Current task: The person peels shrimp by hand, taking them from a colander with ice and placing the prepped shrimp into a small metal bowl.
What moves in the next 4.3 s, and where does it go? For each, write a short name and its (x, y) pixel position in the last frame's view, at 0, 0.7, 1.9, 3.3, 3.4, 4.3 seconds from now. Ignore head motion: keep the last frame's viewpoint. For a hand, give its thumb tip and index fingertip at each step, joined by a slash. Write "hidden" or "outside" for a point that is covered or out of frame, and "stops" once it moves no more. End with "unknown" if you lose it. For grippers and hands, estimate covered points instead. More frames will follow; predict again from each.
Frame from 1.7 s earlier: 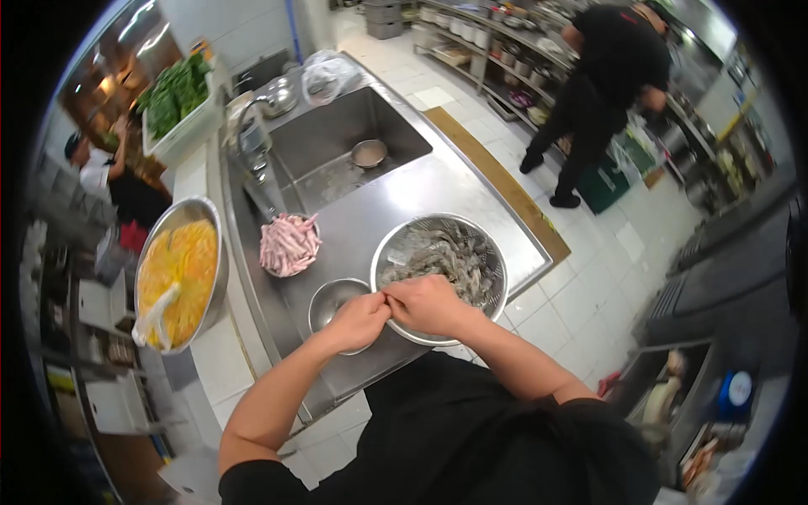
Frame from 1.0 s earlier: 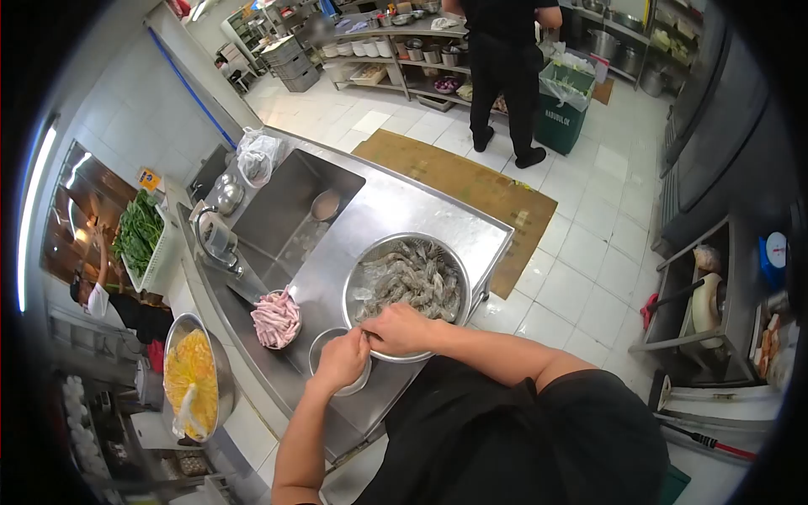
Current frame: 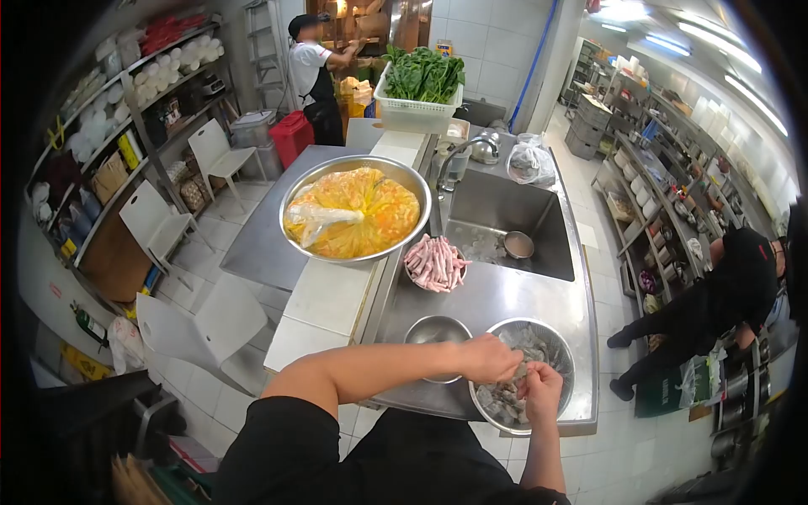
left hand: (510, 368)/(503, 359) (517, 358)/(511, 353) (511, 365)/(503, 358) (523, 382)/(510, 371) (511, 390)/(509, 363) (515, 337)/(510, 358)
right hand: (529, 364)/(525, 366) (532, 367)/(537, 350) (526, 367)/(518, 364) (574, 344)/(570, 336) (567, 332)/(566, 323) (510, 353)/(514, 353)

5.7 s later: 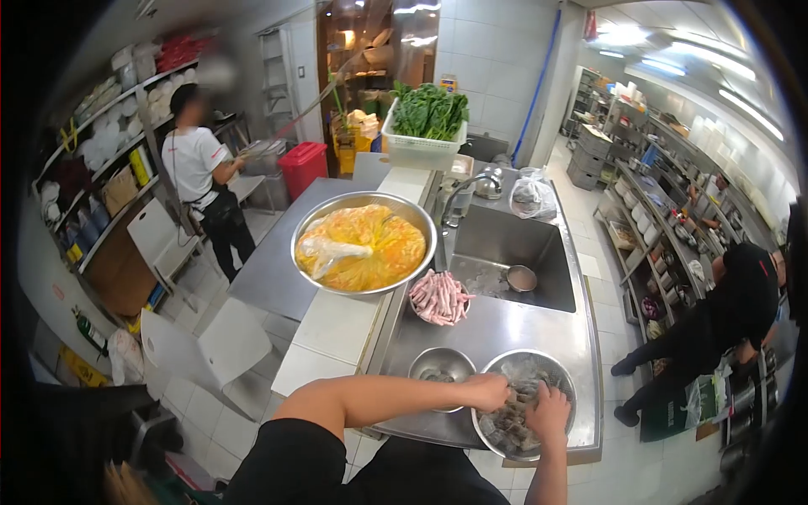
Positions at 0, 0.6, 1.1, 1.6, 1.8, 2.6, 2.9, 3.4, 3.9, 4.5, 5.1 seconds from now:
left hand: (507, 390)/(495, 394) (516, 402)/(504, 399) (524, 386)/(513, 385) (528, 387)/(512, 399) (529, 390)/(511, 396) (493, 435)/(499, 408) (484, 424)/(479, 410) (508, 411)/(496, 405) (510, 387)/(501, 389) (524, 378)/(516, 395) (510, 392)/(502, 397)
right hand: (538, 400)/(542, 395) (515, 407)/(522, 408) (539, 406)/(535, 404) (532, 396)/(529, 385) (538, 393)/(534, 383) (522, 364)/(523, 357) (519, 397)/(522, 392) (535, 390)/(539, 393) (521, 393)/(526, 376) (529, 392)/(521, 393) (511, 400)/(515, 383)

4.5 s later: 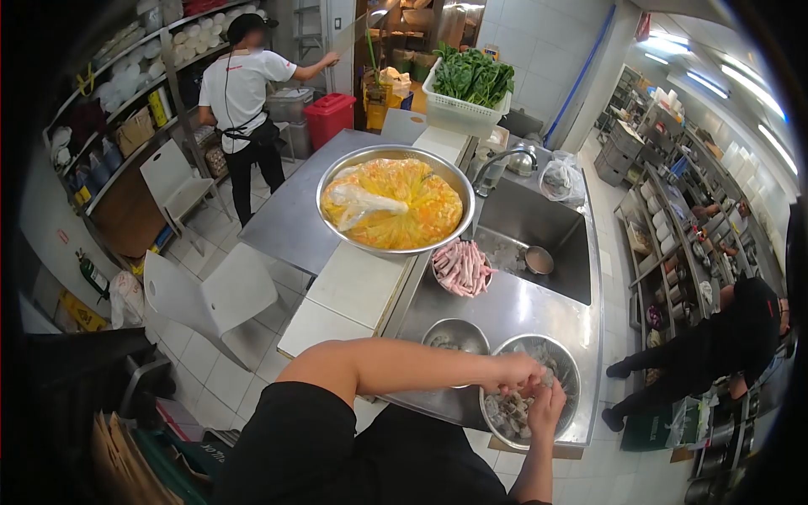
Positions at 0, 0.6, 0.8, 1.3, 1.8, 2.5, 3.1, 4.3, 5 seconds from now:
raw grey shrimp: (544, 376) (527, 383) (529, 387) (545, 365) (544, 388) (545, 379) (533, 374) hidden hidden
left hand: (543, 366)/(531, 382) (525, 378)/(514, 381) (527, 387)/(519, 385) (546, 358)/(537, 360) (548, 380)/(540, 378) (545, 369)/(530, 375) (537, 373)/(523, 378) (531, 390)/(517, 392) (536, 376)/(525, 389)
right hand: (545, 381)/(537, 381) (525, 386)/(532, 369) (530, 388)/(532, 376) (545, 390)/(545, 378) (550, 384)/(540, 387) (557, 381)/(549, 369) (585, 373)/(583, 372) (549, 376)/(544, 380) (534, 389)/(535, 392)

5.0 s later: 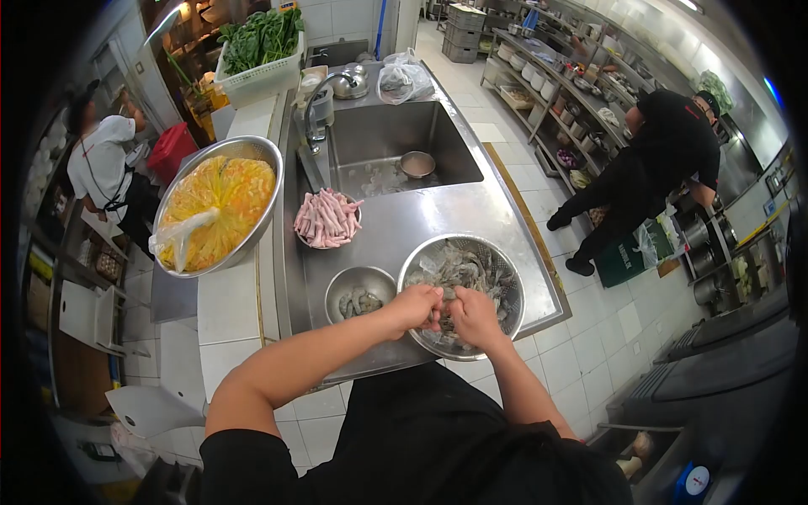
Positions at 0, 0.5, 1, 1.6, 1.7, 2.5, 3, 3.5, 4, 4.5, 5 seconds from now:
raw grey shrimp: (447, 294) (441, 308) (451, 298) (447, 295) (448, 299) (451, 291) (452, 282) (448, 289) (444, 297) (430, 290) hidden
left hand: (444, 286)/(440, 305) (436, 305)/(428, 308) (442, 295)/(432, 296) (441, 297)/(432, 297) (443, 300)/(434, 300) (443, 284)/(443, 294) (444, 284)/(434, 298) (442, 295)/(440, 269) (439, 296)/(435, 289) (431, 293)/(430, 292) (424, 331)/(426, 321)
right hand: (451, 300)/(456, 301) (442, 310)/(447, 307) (460, 297)/(458, 294) (450, 298)/(449, 288) (453, 296)/(450, 289) (464, 288)/(458, 275) (469, 274)/(461, 271) (469, 273)/(467, 274) (449, 287)/(446, 289) (471, 276)/(467, 276) (458, 255)/(460, 254)

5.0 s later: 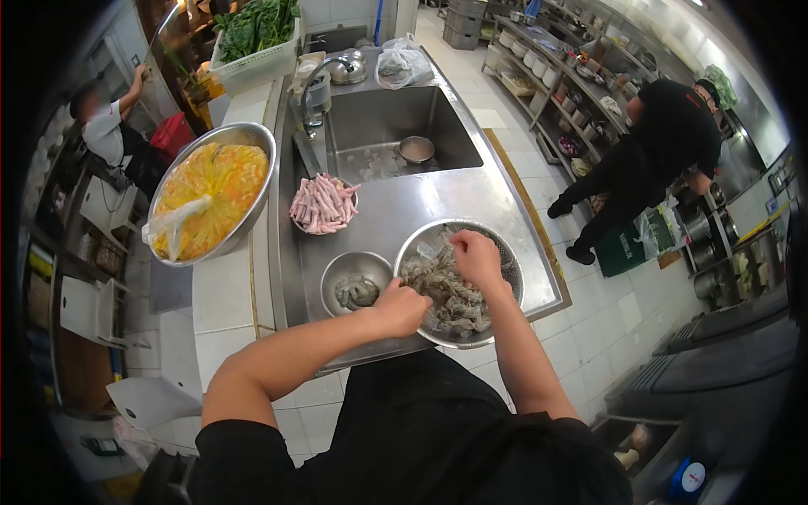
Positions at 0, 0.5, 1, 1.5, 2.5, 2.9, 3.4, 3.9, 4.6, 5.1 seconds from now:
raw grey shrimp: hidden (439, 277) (435, 281) (447, 292) (442, 288) (443, 269) (447, 273) hidden hidden hidden
raw grey shrimp: hidden hidden hidden hidden hidden hidden hidden hidden (437, 277) (441, 298)
left hand: (420, 318)/(422, 307) (435, 289)/(431, 271) (433, 284)/(427, 278) (446, 282)/(446, 297) (434, 290)/(425, 288) (434, 261)/(432, 274) (442, 271)/(430, 290) (440, 316)/(429, 282) (433, 285)/(425, 269) (440, 292)/(436, 302)
right hand: (455, 241)/(458, 240) (448, 266)/(460, 268) (433, 290)/(436, 280) (454, 288)/(456, 290) (447, 291)/(445, 286) (458, 283)/(456, 267) (458, 269)/(445, 259) (510, 224)/(505, 207) (462, 251)/(462, 246) (444, 301)/(445, 292)

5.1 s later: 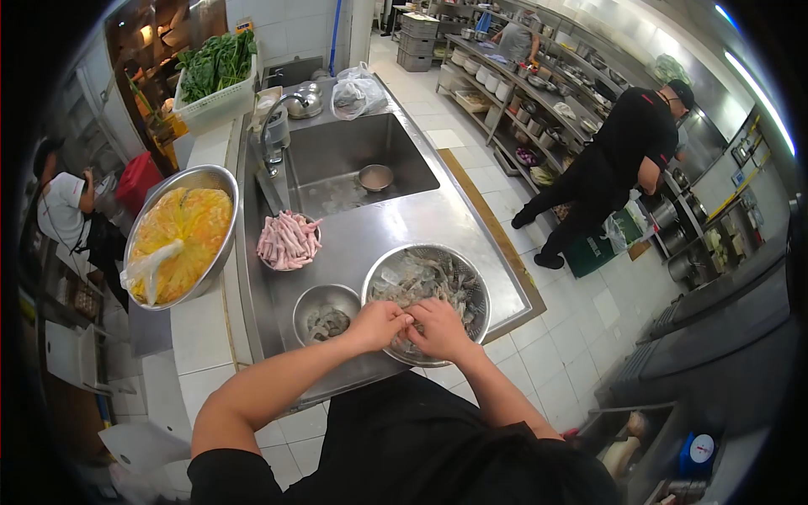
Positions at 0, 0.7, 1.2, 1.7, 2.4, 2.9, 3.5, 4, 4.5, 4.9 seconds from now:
left hand: (406, 315)/(403, 325) (405, 302)/(399, 318) (401, 320)/(393, 323) (400, 303)/(392, 306) (410, 311)/(399, 322) (413, 326)/(400, 316) (399, 325)/(400, 303) (397, 328)/(398, 300) (395, 330)/(394, 308) (392, 332)/(392, 310)
right hand: (410, 323)/(411, 314) (419, 322)/(422, 324) (406, 324)/(407, 316) (422, 315)/(414, 314) (423, 305)/(415, 301) (439, 279)/(436, 277) (427, 266)/(430, 258) (422, 270)/(421, 257) (418, 273)/(424, 260) (417, 273)/(421, 267)

